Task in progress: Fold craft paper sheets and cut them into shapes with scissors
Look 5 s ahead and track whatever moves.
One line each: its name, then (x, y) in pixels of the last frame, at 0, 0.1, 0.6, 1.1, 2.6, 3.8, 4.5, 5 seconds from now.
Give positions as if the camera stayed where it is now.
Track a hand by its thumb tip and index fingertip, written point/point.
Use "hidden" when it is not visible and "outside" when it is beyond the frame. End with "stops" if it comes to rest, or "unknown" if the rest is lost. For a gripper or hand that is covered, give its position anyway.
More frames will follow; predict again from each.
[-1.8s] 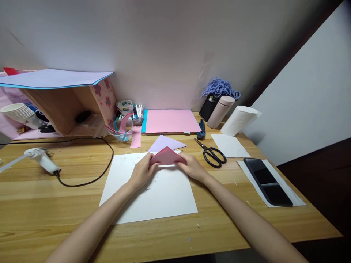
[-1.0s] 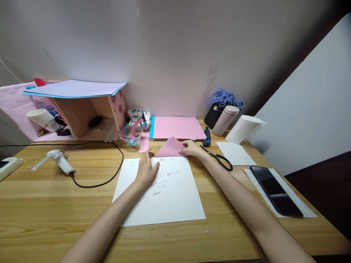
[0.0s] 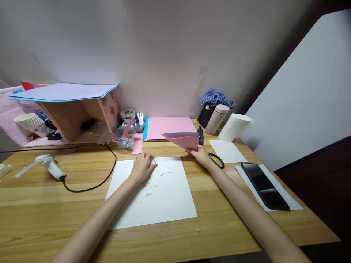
pink folded paper triangle: (185, 142) (189, 144) (186, 139) (197, 138) (199, 139) (196, 140) (209, 134) (212, 132)
lavender folded paper triangle: (181, 134) (185, 136) (181, 132) (193, 127) (197, 129) (192, 130) (211, 121) (214, 119)
left hand: (156, 164)/(154, 159) (156, 164)/(154, 159) (157, 156)/(158, 156) (171, 151)/(173, 152) (169, 147)/(171, 144) (126, 124)/(125, 125) (159, 135)/(159, 134) (155, 126)/(158, 125)
right hand: (187, 149)/(187, 149) (190, 151)/(190, 153) (186, 147)/(188, 147) (194, 146)/(195, 150) (197, 148)/(197, 151) (194, 149)/(195, 153) (205, 142)/(205, 144) (207, 141)/(208, 144)

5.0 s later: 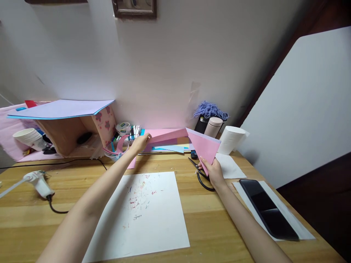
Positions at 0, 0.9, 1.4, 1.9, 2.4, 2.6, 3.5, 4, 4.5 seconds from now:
pink folded paper triangle: (205, 148) (195, 150) (166, 179) (166, 179) (166, 179) (166, 179) (166, 179) (166, 179) hidden
lavender folded paper triangle: (204, 135) (191, 140) hidden hidden hidden hidden hidden hidden hidden
pink paper sheet: (166, 135) (166, 124) (168, 129) (169, 132) (167, 125) (166, 122) (162, 110) (144, 150) (103, 262)
lavender paper sheet: hidden (168, 140) (168, 140) (168, 140) (173, 129) (171, 127) (173, 130) (177, 149) (155, 216)
left hand: (150, 139)/(152, 138) (150, 138)/(152, 133) (148, 139)/(156, 135) (148, 140)/(155, 135) (143, 138)/(152, 131) (141, 137)/(151, 130) (141, 121)/(148, 117) (157, 134)/(154, 125) (132, 182)/(135, 174)
right hand: (200, 157)/(202, 159) (196, 162)/(197, 161) (191, 154)/(188, 152) (193, 150)/(192, 150) (192, 120)/(188, 121) (191, 115)/(186, 116) (213, 92)/(208, 92) (200, 90)/(199, 94) (185, 139)/(187, 142)

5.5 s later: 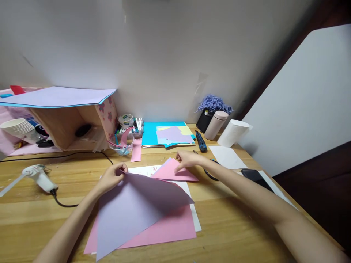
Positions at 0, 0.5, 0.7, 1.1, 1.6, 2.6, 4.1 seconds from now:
pink folded paper triangle: hidden hidden (178, 150) (177, 132) stops
pink paper sheet: (154, 225) (154, 225) (154, 225) (170, 217) (159, 204) stops
lavender paper sheet: (140, 206) (142, 198) (141, 196) (149, 191) (163, 176) (167, 182) (170, 186)
left hand: (122, 175)/(125, 174) (122, 177)/(126, 175) (121, 177)/(128, 173) (129, 172)/(133, 168) (146, 157)/(152, 155) (141, 166)/(142, 167) (157, 166)/(156, 171)

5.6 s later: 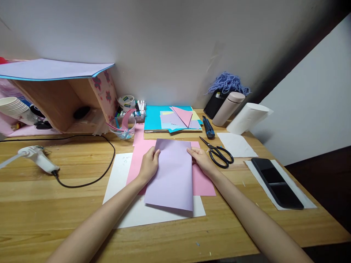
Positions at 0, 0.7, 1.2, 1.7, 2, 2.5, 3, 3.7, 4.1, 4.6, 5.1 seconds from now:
lavender paper sheet: (172, 174) (171, 176) (174, 163) (174, 158) (173, 156) (176, 149) (174, 142) (171, 141) (177, 148) (187, 137) (188, 141)
left hand: (159, 151)/(156, 158) (161, 151)/(156, 159) (165, 153)/(162, 160) (162, 151)/(158, 159) (161, 150)/(158, 158) (162, 151)/(159, 158) (157, 147)/(154, 155) (154, 147)/(152, 155) (159, 149)/(156, 157) (182, 165)/(181, 166) (174, 160)/(171, 174)
right hand: (187, 149)/(187, 155) (192, 143)/(192, 150) (190, 147)/(190, 146) (187, 152)/(187, 157) (186, 155)/(188, 160) (186, 155)/(185, 160) (182, 159)/(182, 160) (180, 167)/(181, 169) (182, 162)/(182, 162) (186, 154)/(187, 159) (176, 164)/(176, 167)

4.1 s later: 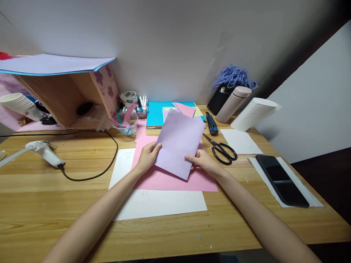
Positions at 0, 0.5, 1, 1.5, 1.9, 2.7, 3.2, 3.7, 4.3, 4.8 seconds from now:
lavender paper sheet: (179, 144) (190, 133) (190, 137) (183, 132) (172, 127) (190, 135) (179, 130) (183, 128) (178, 132) (191, 124)
left hand: (161, 144)/(158, 153) (184, 161)/(183, 162) (176, 155)/(173, 170) (169, 151)/(167, 159) (165, 147)/(158, 159) (172, 153)/(167, 167) (164, 148)/(161, 160) (170, 151)/(168, 157) (164, 152)/(163, 161) (147, 141)/(147, 144)
right hand: (184, 157)/(184, 158) (188, 150)/(189, 155) (178, 160)/(178, 162) (192, 149)/(190, 152) (206, 137)/(203, 139) (185, 156)/(184, 162) (209, 136)/(208, 139) (201, 140)/(200, 140) (195, 145)/(194, 143) (205, 139)/(205, 138)

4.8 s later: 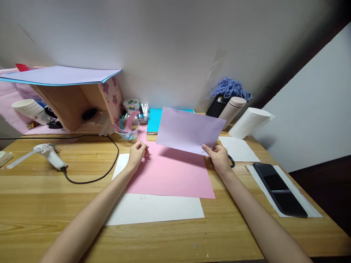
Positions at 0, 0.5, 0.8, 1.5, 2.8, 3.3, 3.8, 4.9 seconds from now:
lavender paper sheet: (189, 131) (184, 135) (184, 135) (181, 137) (169, 172) (166, 187) (161, 166) (167, 174)
left hand: (147, 147)/(147, 150) (155, 150)/(157, 154) (155, 151)/(156, 156) (153, 144)/(156, 152) (181, 164)/(172, 171) (169, 164)/(169, 166) (124, 159)/(117, 161) (160, 155)/(161, 147)
right hand: (202, 146)/(202, 145) (199, 148)/(200, 148) (199, 148)/(200, 148) (195, 150)/(195, 150) (175, 181)/(182, 182) (177, 181)/(191, 179) (197, 169)/(202, 170) (191, 152)/(198, 159)

